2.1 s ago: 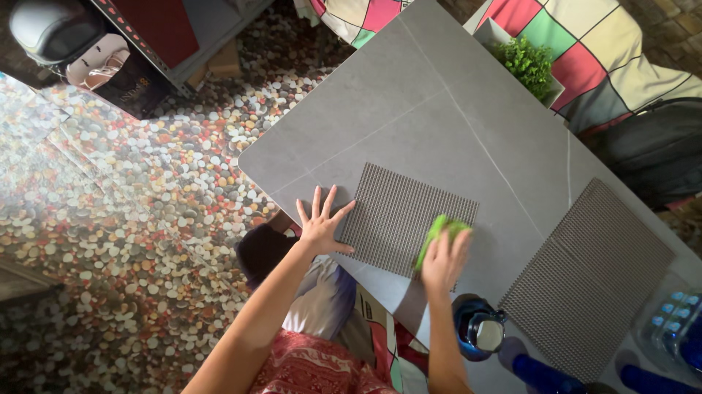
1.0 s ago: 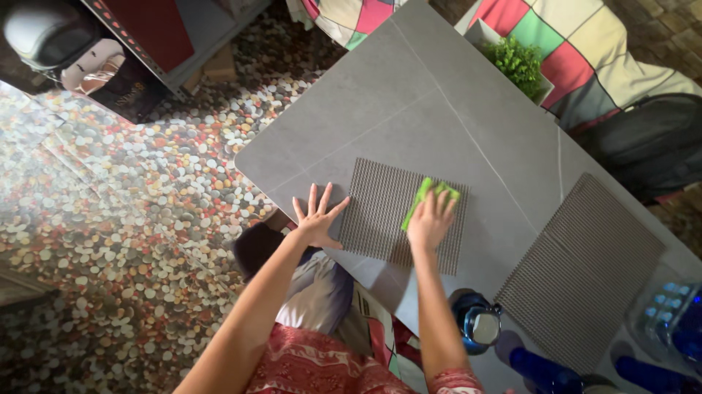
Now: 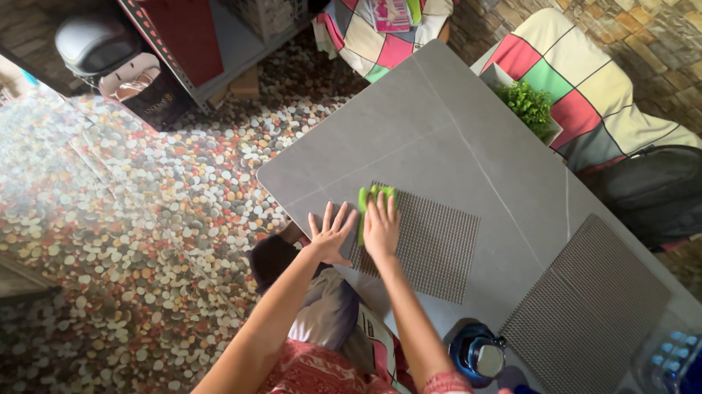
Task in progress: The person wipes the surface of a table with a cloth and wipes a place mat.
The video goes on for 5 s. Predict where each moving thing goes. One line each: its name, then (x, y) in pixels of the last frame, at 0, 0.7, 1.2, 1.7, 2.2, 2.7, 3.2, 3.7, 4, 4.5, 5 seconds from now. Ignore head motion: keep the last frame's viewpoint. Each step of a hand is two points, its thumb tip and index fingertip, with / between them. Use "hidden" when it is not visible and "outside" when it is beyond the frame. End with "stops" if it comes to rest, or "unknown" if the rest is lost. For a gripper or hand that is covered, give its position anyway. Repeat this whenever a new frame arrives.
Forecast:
green cloth: (375, 204) (457, 249) (374, 219) (449, 219) (375, 237) (427, 217) (384, 230) (447, 221) (463, 258) (381, 253) (464, 283)
left hand: (348, 270)/(354, 213) (349, 271)/(362, 219) (349, 272)/(359, 221) (349, 269)/(368, 232) (350, 269)/(361, 232) (349, 270)/(367, 230) (350, 269)/(365, 230) (349, 269)/(367, 228) (350, 270)/(367, 229) (347, 271)/(364, 230) (367, 276)/(372, 240)
right hand: (368, 212)/(373, 196) (451, 251)/(461, 241) (368, 227)/(372, 209) (438, 221)/(446, 208) (369, 248)/(375, 231) (417, 219)/(424, 206) (377, 239)/(384, 223) (437, 224)/(444, 213) (457, 259)/(470, 250) (373, 264)/(381, 246) (457, 286)/(470, 277)

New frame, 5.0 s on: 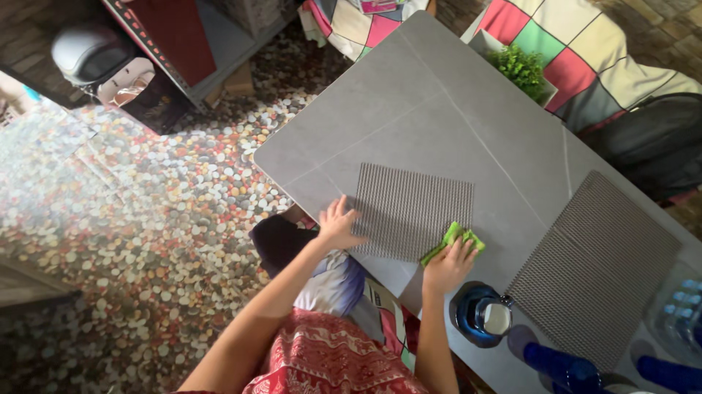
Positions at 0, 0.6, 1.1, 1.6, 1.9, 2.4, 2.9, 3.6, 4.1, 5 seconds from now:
green cloth: (455, 242) (447, 238) (470, 259) (364, 226) (416, 218) (373, 221) (419, 187) (365, 202) (440, 173) (441, 171)
gray woven place mat: (412, 216) (422, 183) (415, 208) (406, 205) stops
left hand: (362, 247)/(363, 211) (391, 180)/(390, 171) (362, 226)/(378, 222) (355, 252)/(347, 203) (361, 256)/(346, 197) stops
right hand: (448, 246)/(461, 236) (441, 243)/(450, 233) (474, 266)/(481, 257) (361, 240)/(358, 223) (412, 224)/(412, 215) (370, 236)/(368, 218) (413, 192)/(416, 180) (359, 213)/(359, 197) (432, 175)/(438, 163) (429, 174)/(437, 165)

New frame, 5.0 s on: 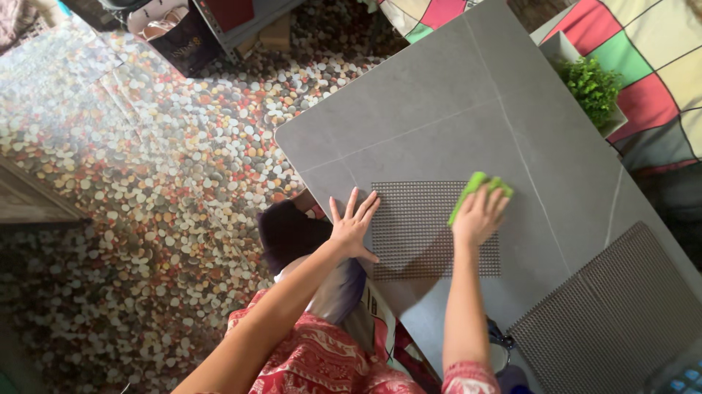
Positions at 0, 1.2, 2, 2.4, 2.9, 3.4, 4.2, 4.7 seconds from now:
green cloth: (480, 193) (458, 194) (432, 239) (418, 222) (447, 198) (409, 205) (406, 216) (391, 185)
right hand: (467, 193)/(477, 185) (450, 197)/(457, 184) (425, 246)/(431, 231) (404, 230)/(414, 215) (437, 202)/(443, 189) (397, 213)/(404, 197) (394, 228)/(402, 210) (375, 198)/(380, 178)

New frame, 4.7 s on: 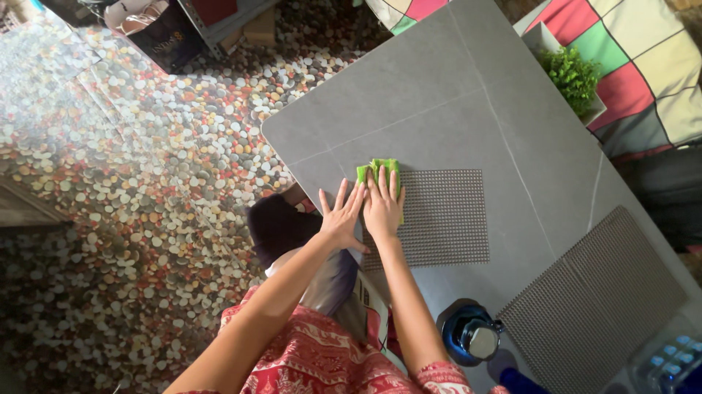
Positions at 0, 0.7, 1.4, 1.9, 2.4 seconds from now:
green cloth: (380, 178) (470, 225) (479, 215) (384, 236) (447, 281)
right hand: (364, 191)/(368, 171) (463, 225)/(475, 214) (466, 215)/(479, 199) (370, 253)/(380, 232) (437, 283)/(452, 273)

